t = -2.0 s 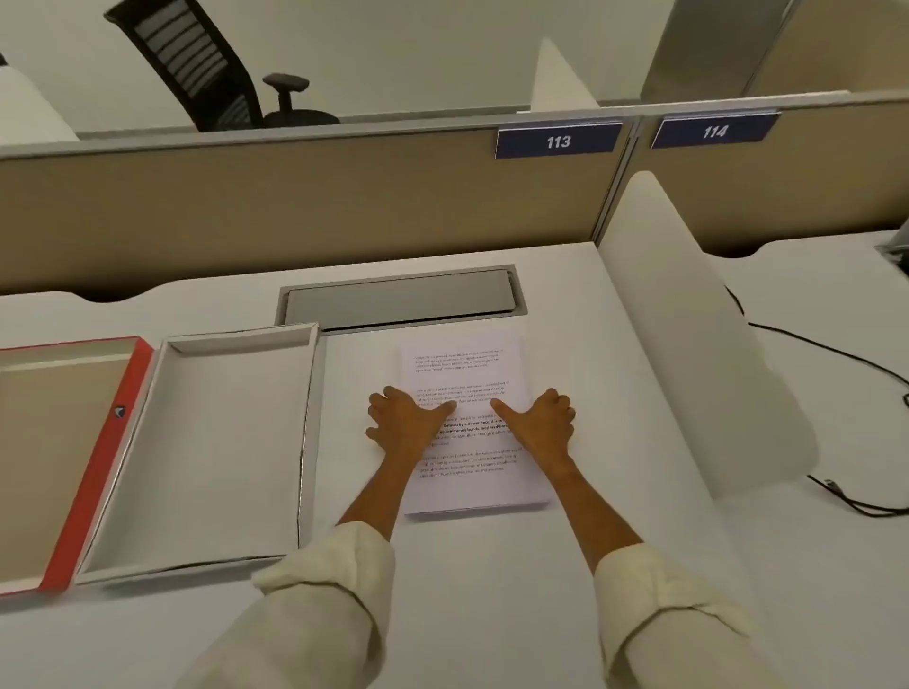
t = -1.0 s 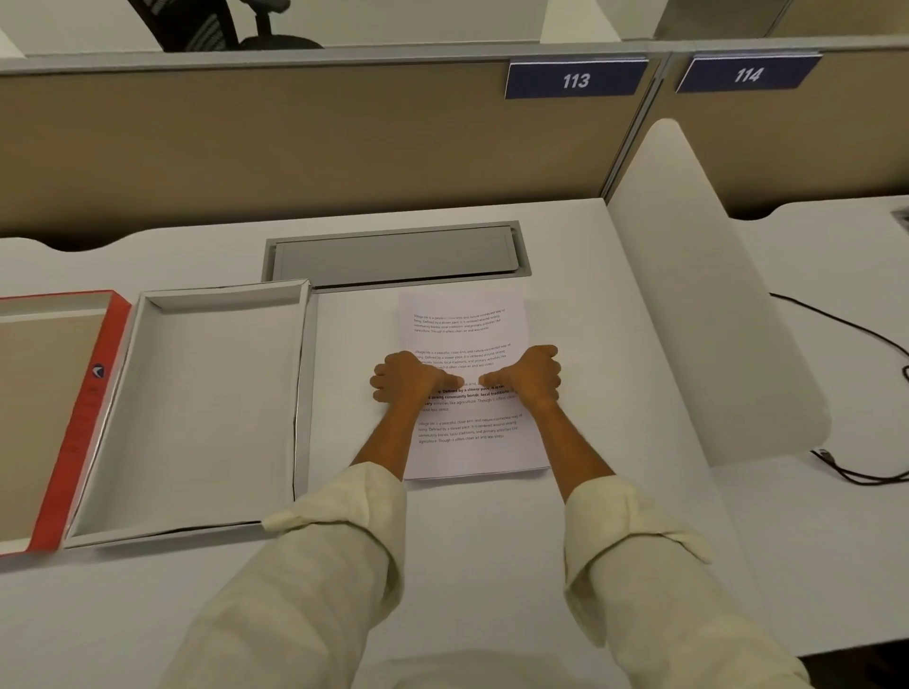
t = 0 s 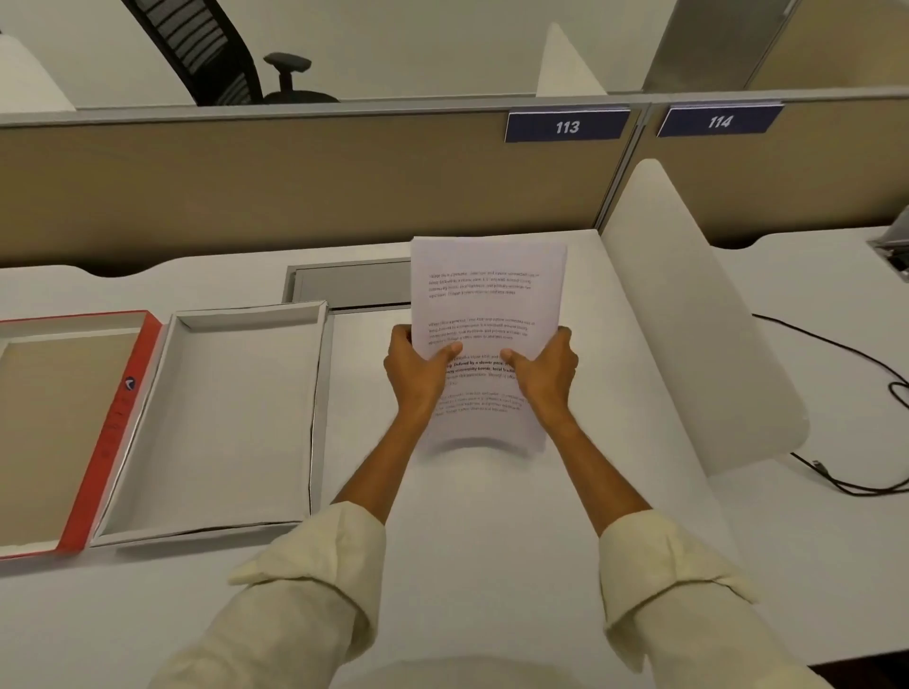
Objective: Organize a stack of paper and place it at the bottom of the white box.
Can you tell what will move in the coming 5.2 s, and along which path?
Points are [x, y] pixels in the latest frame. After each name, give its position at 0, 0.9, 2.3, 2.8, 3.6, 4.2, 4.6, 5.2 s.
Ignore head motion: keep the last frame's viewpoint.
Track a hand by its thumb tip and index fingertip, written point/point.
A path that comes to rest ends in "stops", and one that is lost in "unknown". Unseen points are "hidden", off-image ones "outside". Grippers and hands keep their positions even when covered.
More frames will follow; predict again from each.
stack of printed paper: [483, 349] [488, 364] [260, 385] [196, 406] [214, 409] [218, 412] stops
left hand: [458, 342]/[424, 333] [458, 364]/[418, 344] [229, 364]/[214, 358] [177, 393]/[161, 385] [195, 400]/[181, 393] [196, 405]/[180, 396] [194, 404]/[173, 401] [199, 414]/[173, 414]
right hand: [504, 351]/[541, 336] [508, 369]/[549, 342] [294, 364]/[328, 359] [232, 389]/[265, 379] [253, 398]/[279, 387] [257, 404]/[289, 388] [254, 412]/[280, 386] [252, 410]/[286, 392]

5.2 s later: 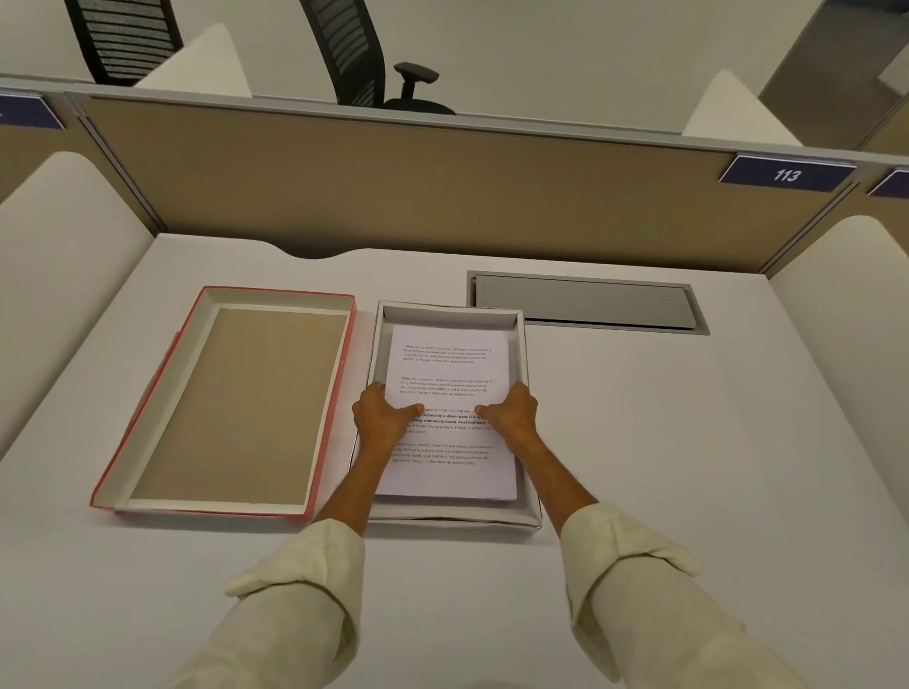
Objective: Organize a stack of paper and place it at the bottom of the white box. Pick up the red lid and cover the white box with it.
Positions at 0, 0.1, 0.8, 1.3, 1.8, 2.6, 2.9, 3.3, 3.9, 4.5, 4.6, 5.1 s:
red box lid: [237, 398] [237, 398] [237, 398] [237, 398] [237, 398] [237, 398] [249, 402] [240, 403] [248, 377] [310, 379] [299, 376] [430, 395]
left hand: [426, 405]/[395, 400] [425, 405]/[394, 402] [458, 451]/[451, 448] [464, 458]/[451, 449] [462, 462]/[447, 452] [207, 412]/[193, 383] [151, 446]/[121, 423] [115, 439]/[106, 440] [162, 396]/[113, 367] [224, 373]/[217, 375] [236, 378]/[253, 400] [342, 381]/[350, 373]
right hand: [477, 409]/[502, 395] [475, 409]/[501, 395] [459, 329]/[463, 320] [463, 323]/[451, 327] [461, 327]/[448, 328] [357, 379]/[365, 344] [311, 430]/[330, 397] [311, 452]/[308, 419] [178, 328]/[216, 317] [301, 336]/[315, 319] [338, 340]/[340, 323] [520, 392]/[530, 382]

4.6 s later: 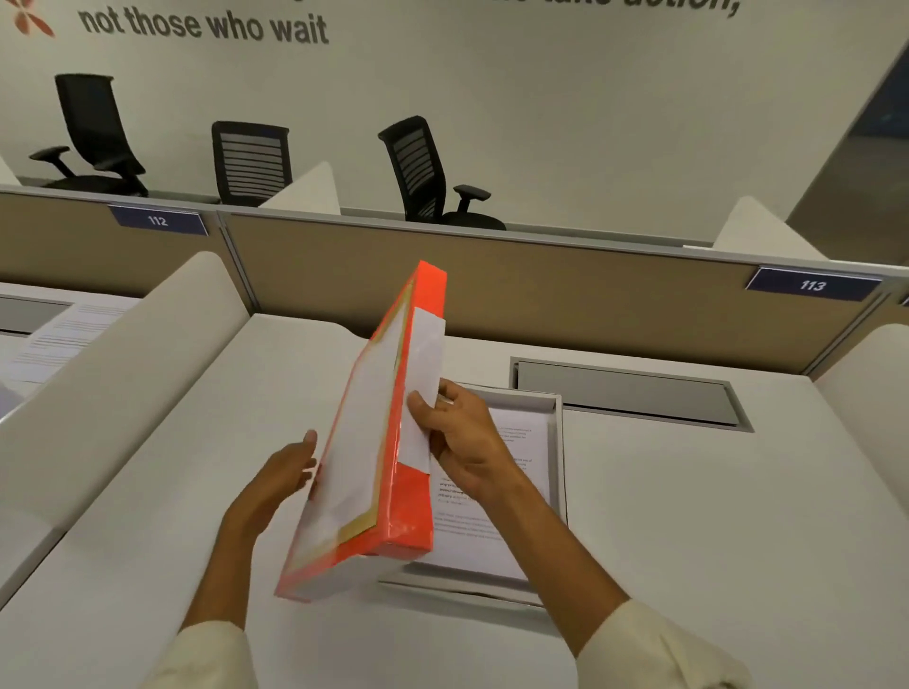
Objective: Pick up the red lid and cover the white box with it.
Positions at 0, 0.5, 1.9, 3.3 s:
red box lid: [366, 433] [477, 466] [491, 483] [494, 486]
left hand: [315, 432]/[321, 455] [400, 442]/[405, 438] [468, 469]/[449, 434] [495, 470]/[467, 434]
right hand: [407, 401]/[408, 389] [559, 467]/[569, 460] [517, 485]/[549, 451] [540, 482]/[568, 446]

